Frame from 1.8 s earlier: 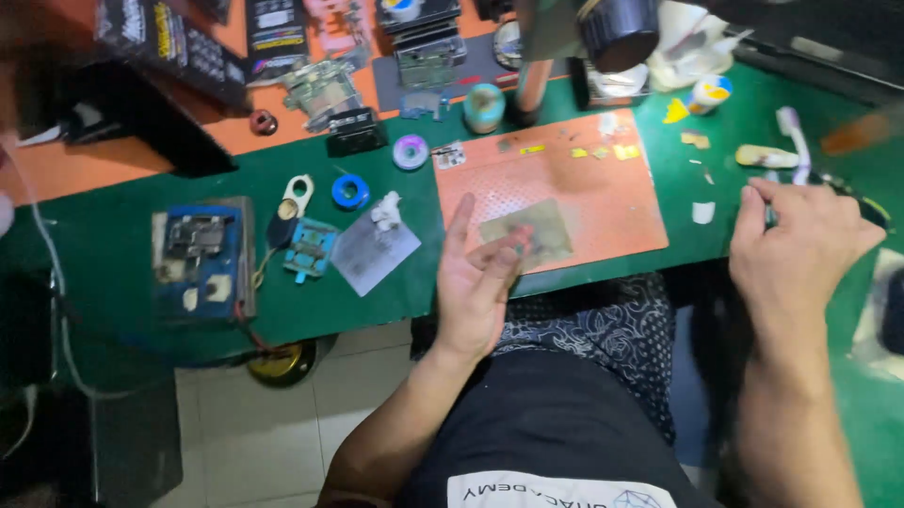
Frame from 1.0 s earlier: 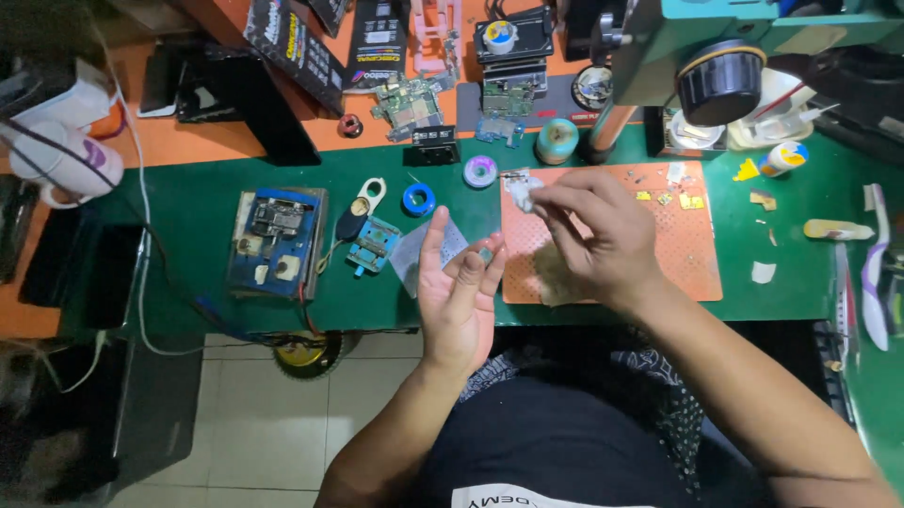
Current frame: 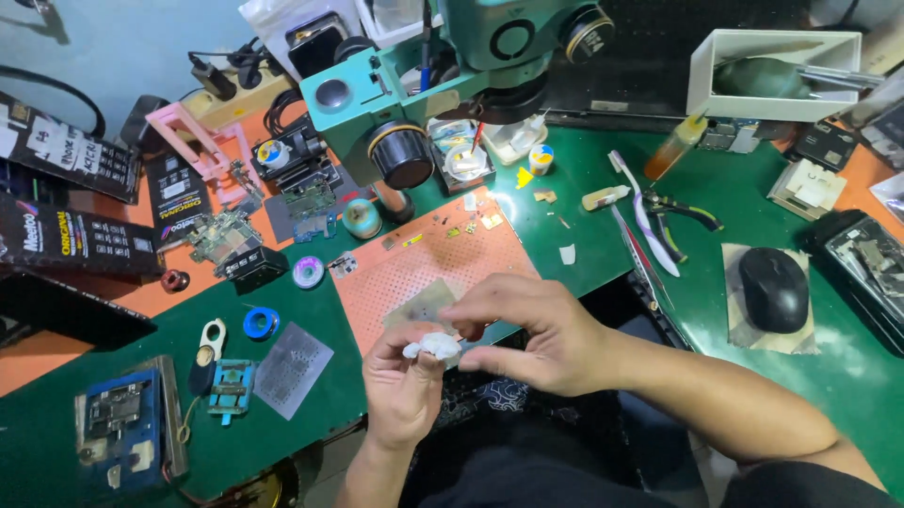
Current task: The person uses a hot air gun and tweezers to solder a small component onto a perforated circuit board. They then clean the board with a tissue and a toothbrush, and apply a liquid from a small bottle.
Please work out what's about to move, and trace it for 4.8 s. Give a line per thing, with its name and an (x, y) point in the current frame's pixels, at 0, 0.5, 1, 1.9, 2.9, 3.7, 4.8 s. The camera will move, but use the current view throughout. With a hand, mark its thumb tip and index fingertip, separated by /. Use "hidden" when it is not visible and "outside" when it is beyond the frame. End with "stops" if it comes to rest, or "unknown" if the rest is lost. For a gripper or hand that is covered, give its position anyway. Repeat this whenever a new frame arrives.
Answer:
crumpled white tissue: (435, 346) (453, 323) (451, 332) (450, 327) (462, 322) (459, 331) (467, 354)
left hand: (430, 352)/(427, 338) (436, 335)/(435, 328) (439, 334)/(438, 325) (446, 336)/(441, 318) (441, 333)/(437, 320) (436, 334)/(434, 320) (450, 347)/(441, 334)
right hand: (465, 358)/(448, 324) (471, 360)/(460, 343) (479, 349)/(464, 336) (480, 337)/(459, 304) (460, 322)/(449, 320) (459, 316)/(451, 329) (460, 342)/(459, 347)

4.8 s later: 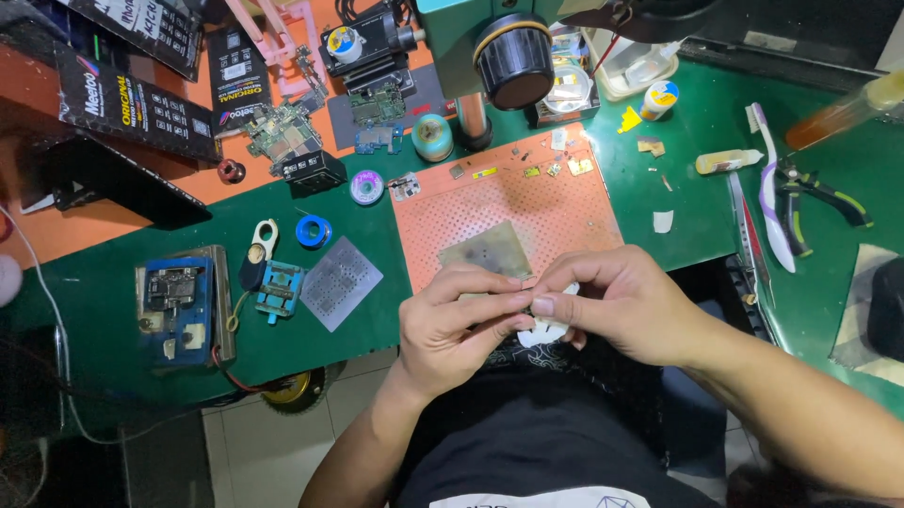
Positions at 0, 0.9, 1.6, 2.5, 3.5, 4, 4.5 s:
crumpled white tissue: (547, 323) (548, 346) (552, 344) (795, 220) (854, 206) stops
tiny square chip: hidden (522, 316) (523, 310) (495, 263) stops
small yellowish dropper bottle: (726, 161) (726, 161) (726, 161) (726, 161) (562, 240) (515, 249) (512, 249)
left hand: (528, 311)/(524, 296) (518, 314)/(519, 298) (524, 317)/(514, 293) (494, 273)/(491, 263) (462, 296)/(455, 295) stops
right hand: (537, 306)/(533, 310) (533, 315)/(525, 323) (534, 314)/(532, 323) (785, 220)/(793, 206) (565, 242)/(571, 227) (512, 249)/(516, 236) (508, 249)/(511, 238)

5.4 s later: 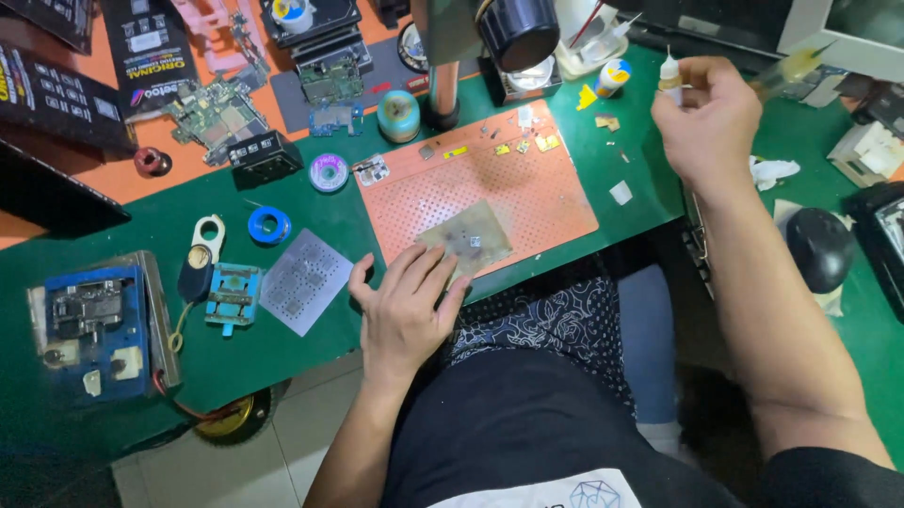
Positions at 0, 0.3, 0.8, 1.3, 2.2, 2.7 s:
crumpled white tissue: (771, 172) (771, 172) (771, 172) (771, 172) (724, 188) (548, 310)
small yellowish dropper bottle: (670, 78) (651, 72) (647, 79) stops
metal tweezers: (688, 190) (688, 190) (688, 190) (695, 185) (871, 226) (627, 302)
left hand: (466, 274)/(454, 263) (468, 277)/(458, 269) (473, 278)/(462, 264) (472, 280)/(458, 269) (490, 291)/(484, 278) (530, 327)/(528, 311)
right hand: (666, 94)/(675, 72) (633, 86)/(660, 68) (747, 161)/(745, 172) (704, 193)/(710, 200) (841, 210)/(855, 210) (614, 313)/(617, 294)

